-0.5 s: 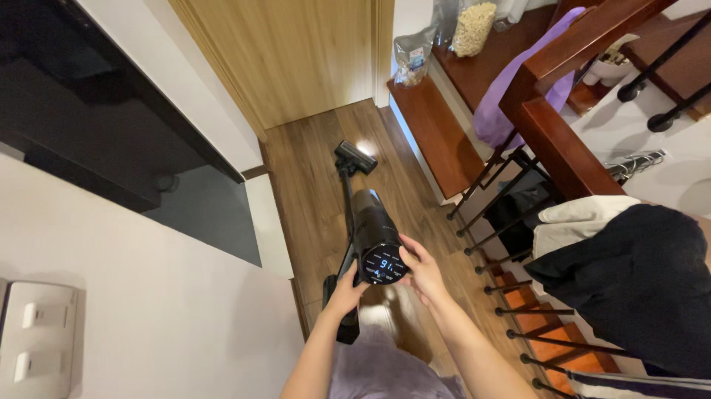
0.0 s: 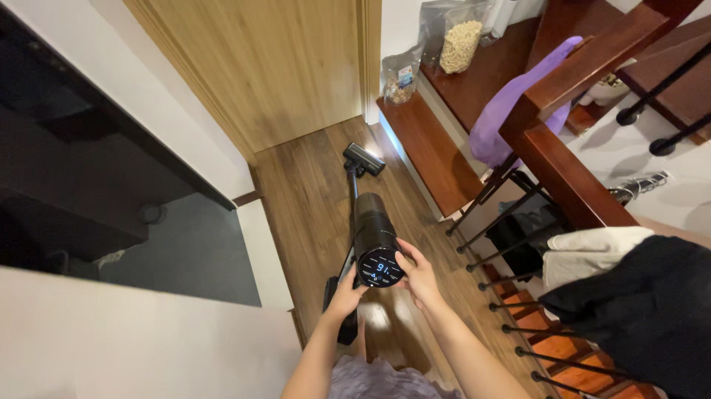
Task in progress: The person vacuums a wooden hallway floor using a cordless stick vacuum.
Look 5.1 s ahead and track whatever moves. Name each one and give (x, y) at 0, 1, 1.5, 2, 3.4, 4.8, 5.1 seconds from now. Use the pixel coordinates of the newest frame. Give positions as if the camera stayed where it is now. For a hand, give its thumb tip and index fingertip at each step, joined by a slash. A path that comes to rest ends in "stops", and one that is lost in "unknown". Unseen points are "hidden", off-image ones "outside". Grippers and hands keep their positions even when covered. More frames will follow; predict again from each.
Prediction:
black cordless stick vacuum: (370, 237) (364, 200) (373, 183) (373, 185) (376, 260) (354, 205) (351, 192)
left hand: (369, 286)/(358, 259) (353, 242)/(348, 219) (362, 221)/(358, 201) (362, 222)/(357, 202) (376, 309)/(359, 283) (358, 252)/(350, 231) (351, 240)/(343, 219)
right hand: (398, 254)/(397, 241) (394, 218)/(395, 209) (404, 200)/(404, 193) (403, 204)/(403, 198) (412, 280)/(408, 266) (375, 219)/(376, 207) (371, 207)/(372, 196)

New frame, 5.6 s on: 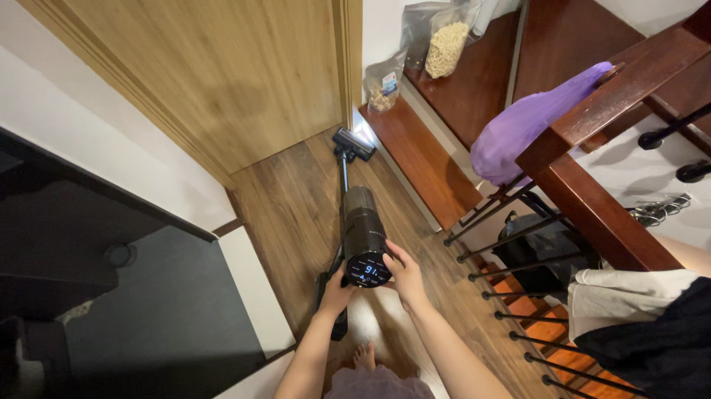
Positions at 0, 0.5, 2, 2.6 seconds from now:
black cordless stick vacuum: (359, 233) (360, 267) (356, 262) (357, 252)
left hand: (358, 282)/(348, 259) (362, 317)/(350, 292) (353, 312)/(344, 284) (351, 300)/(341, 273)
right hand: (386, 257)/(386, 242) (391, 295)/(390, 278) (390, 291)/(390, 276) (389, 283)/(389, 268)

